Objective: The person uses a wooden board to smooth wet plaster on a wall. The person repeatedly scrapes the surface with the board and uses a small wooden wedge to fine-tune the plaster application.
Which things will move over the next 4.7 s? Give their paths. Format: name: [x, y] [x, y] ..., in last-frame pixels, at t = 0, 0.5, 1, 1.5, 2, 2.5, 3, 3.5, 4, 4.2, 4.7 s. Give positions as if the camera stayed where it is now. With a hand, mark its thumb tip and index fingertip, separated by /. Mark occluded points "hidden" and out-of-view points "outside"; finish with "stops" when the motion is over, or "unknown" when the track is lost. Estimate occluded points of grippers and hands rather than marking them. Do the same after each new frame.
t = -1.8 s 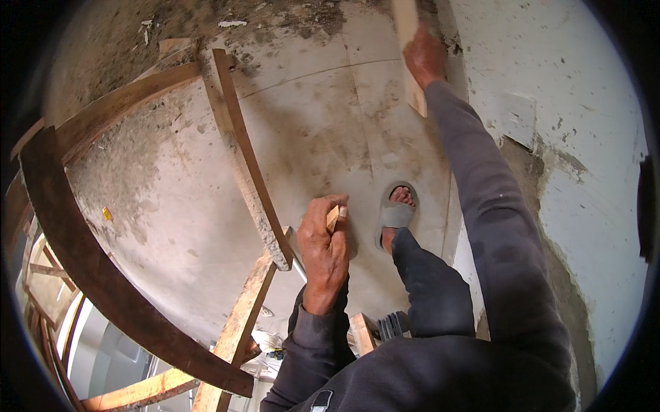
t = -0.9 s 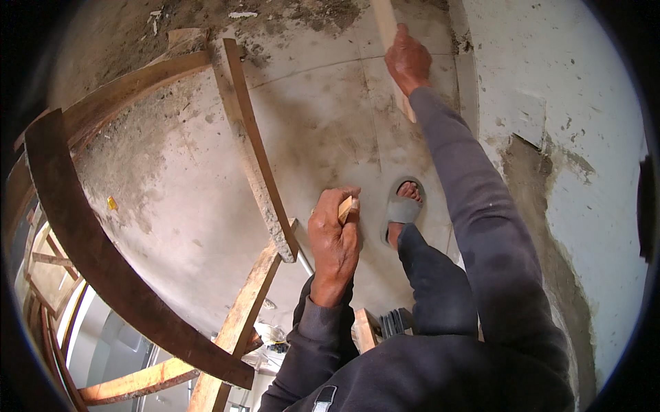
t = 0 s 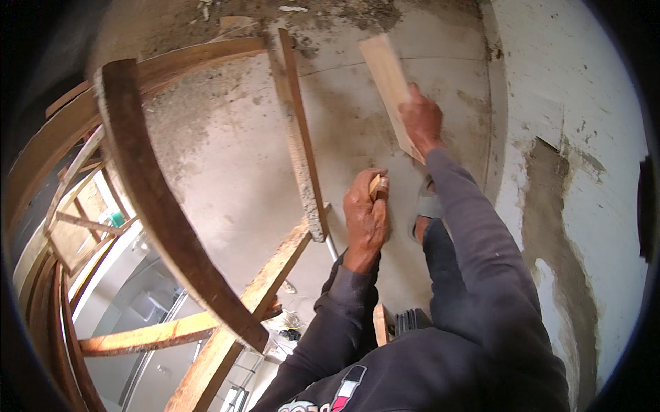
flat light wooden board: [393, 95] [387, 146] [385, 155] [399, 147] [444, 109] [487, 73] [479, 44] [477, 43] [470, 34] [479, 32] [455, 10]
small wooden wedge: [376, 185] [326, 227] [170, 296] [108, 205] [98, 186] hidden hidden hidden hidden hidden hidden
left hand: [383, 182]/[383, 176] [354, 197]/[347, 180] [162, 234]/[144, 212] [124, 189]/[120, 172] [111, 170]/[119, 156] [119, 166]/[122, 162] [116, 195]/[116, 191] [129, 220]/[126, 219] [126, 214]/[119, 215] [122, 214]/[116, 215] [125, 219]/[119, 219]
right hand: [403, 105]/[408, 88] [406, 153]/[409, 142] [403, 158]/[403, 141] [421, 150]/[420, 135] [457, 114]/[456, 107] [484, 76]/[491, 72] [471, 51]/[478, 50] [471, 47]/[480, 45] [469, 35]/[477, 34] [473, 36]/[481, 34] [449, 18]/[457, 14]

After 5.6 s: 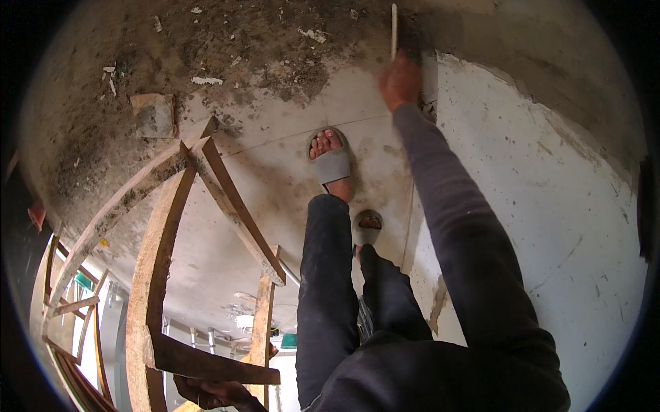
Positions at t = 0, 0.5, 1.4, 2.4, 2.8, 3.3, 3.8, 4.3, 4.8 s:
flat light wooden board: [394, 51] [362, 60] [370, 55] [324, 89] [259, 66] [265, 42] [261, 81] [276, 116] [243, 81]
left hand: [195, 384]/[181, 369] [200, 380]/[181, 373] [204, 384]/[189, 380] [208, 386]/[194, 382] [211, 389]/[199, 386] [213, 389]/[202, 387] [215, 388]/[204, 387] [216, 390]/[203, 388] [225, 391]/[216, 392]
right hand: [386, 65]/[397, 61] [363, 71]/[371, 62] [363, 66]/[370, 56] [321, 82]/[311, 83] [266, 53]/[262, 53] [267, 34]/[265, 33] [262, 75]/[251, 76] [284, 143]/[281, 138] [247, 100]/[243, 99]

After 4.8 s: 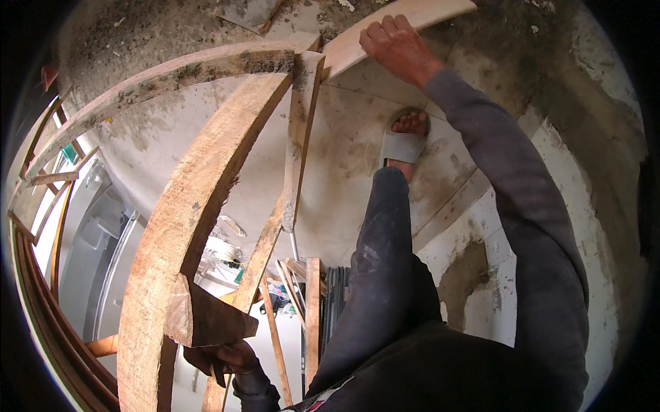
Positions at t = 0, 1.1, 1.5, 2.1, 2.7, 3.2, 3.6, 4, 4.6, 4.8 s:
flat light wooden board: [390, 23] [377, 24] [359, 16] [411, 79] [391, 78] [396, 81] [396, 87] [395, 70] [409, 84] [395, 71]
small wooden wedge: [219, 374] [219, 376] [218, 371] [218, 375] [209, 374] [211, 374] [210, 376] [207, 378] [211, 382] [206, 380]
left hand: [214, 339]/[197, 334] [212, 338]/[196, 332] [215, 338]/[201, 333] [209, 342]/[197, 333] [204, 340]/[185, 334] [198, 340]/[181, 329] [196, 337]/[183, 331] [207, 330]/[183, 340] stops
right hand: [381, 42]/[378, 38] [386, 35]/[388, 32] [382, 12]/[387, 10] [397, 97]/[384, 77] [370, 97]/[354, 80] [383, 94]/[366, 79] [379, 101]/[364, 84] [377, 86]/[358, 67] [394, 96]/[377, 77] [381, 85]/[364, 65]

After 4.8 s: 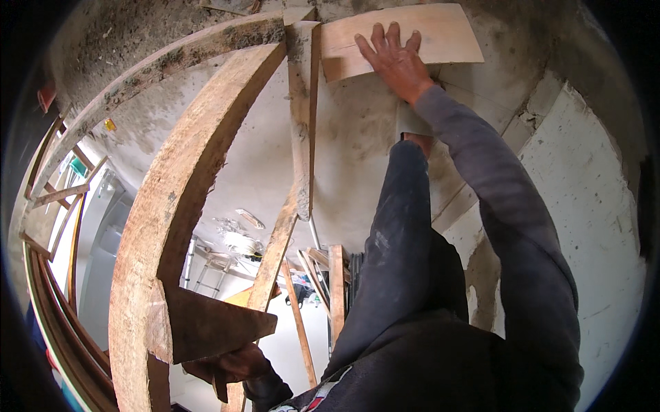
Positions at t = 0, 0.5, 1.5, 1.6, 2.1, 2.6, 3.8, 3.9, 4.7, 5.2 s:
flat light wooden board: [400, 38] [411, 41] [400, 52] [398, 56] [405, 61] [398, 60] outside outside outside outside
small wooden wedge: [220, 386] [220, 385] [216, 386] [218, 386] [219, 386] [220, 385] [229, 373] [229, 370] hidden hidden
left hand: [220, 331]/[196, 343] [219, 336]/[189, 344] [219, 350]/[187, 343] [217, 349]/[186, 343] [216, 347]/[188, 344] [212, 344]/[194, 338] [215, 334]/[198, 321] [215, 332]/[199, 320] [326, 227]/[314, 203] [434, 101]/[428, 89]
right hand: [387, 55]/[366, 35] [398, 56]/[379, 35] [386, 69]/[366, 47] [387, 70]/[367, 48] [392, 71]/[373, 50] [377, 73]/[374, 69] outside outside outside outside

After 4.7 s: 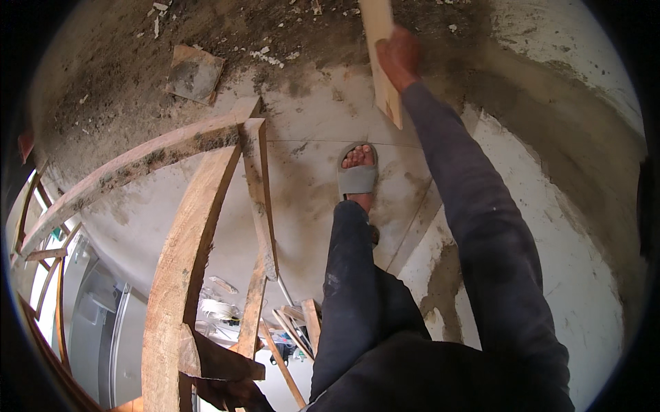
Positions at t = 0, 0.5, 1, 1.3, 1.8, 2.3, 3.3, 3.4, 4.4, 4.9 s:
flat light wooden board: [383, 54] [414, 54] [466, 60] [473, 64] [455, 55] [427, 51] [414, 56] [457, 46] [464, 12] outside
left hand: [288, 283]/[277, 266] [368, 159]/[362, 149] [371, 164]/[367, 147] [371, 159]/[364, 147] [366, 162]/[361, 146] [365, 160]/[360, 145] [221, 368]/[192, 356] [218, 365]/[192, 356] [222, 373]/[208, 364] [228, 375]/[215, 366]
right hand: [384, 40]/[392, 38] [411, 40]/[420, 37] [472, 42]/[479, 48] [471, 46]/[478, 51] [453, 36]/[461, 37] [419, 40]/[426, 37] [431, 52]/[426, 50] [463, 36]/[462, 37] [455, 2]/[463, 5] outside

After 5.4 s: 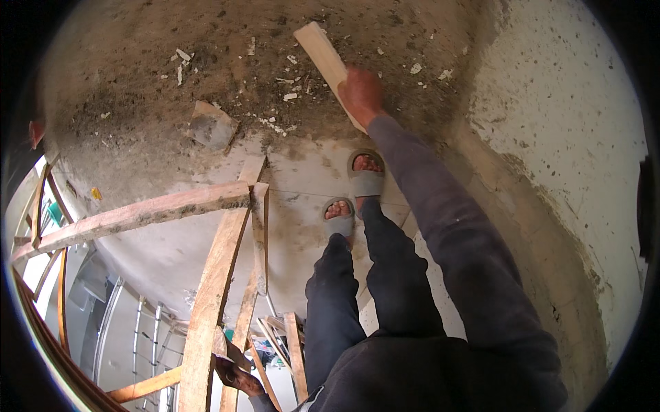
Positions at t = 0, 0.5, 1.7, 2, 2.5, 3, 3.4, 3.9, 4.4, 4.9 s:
flat light wooden board: [334, 72] [329, 84] [312, 117] [286, 110] [287, 114] [294, 123] [262, 129] [260, 185] [280, 181] [330, 153]
left hand: [225, 363]/[215, 356] [230, 363]/[217, 356] [243, 364]/[233, 361] [240, 367]/[234, 363] [251, 369]/[239, 362] stops
right hand: [346, 82]/[350, 77] [340, 94]/[345, 86] [300, 126]/[300, 125] [282, 111]/[276, 108] [282, 112]/[270, 111] [288, 120]/[279, 118] [286, 116]/[274, 110] [275, 178]/[256, 174] [298, 169]/[277, 169] [332, 161]/[319, 155]

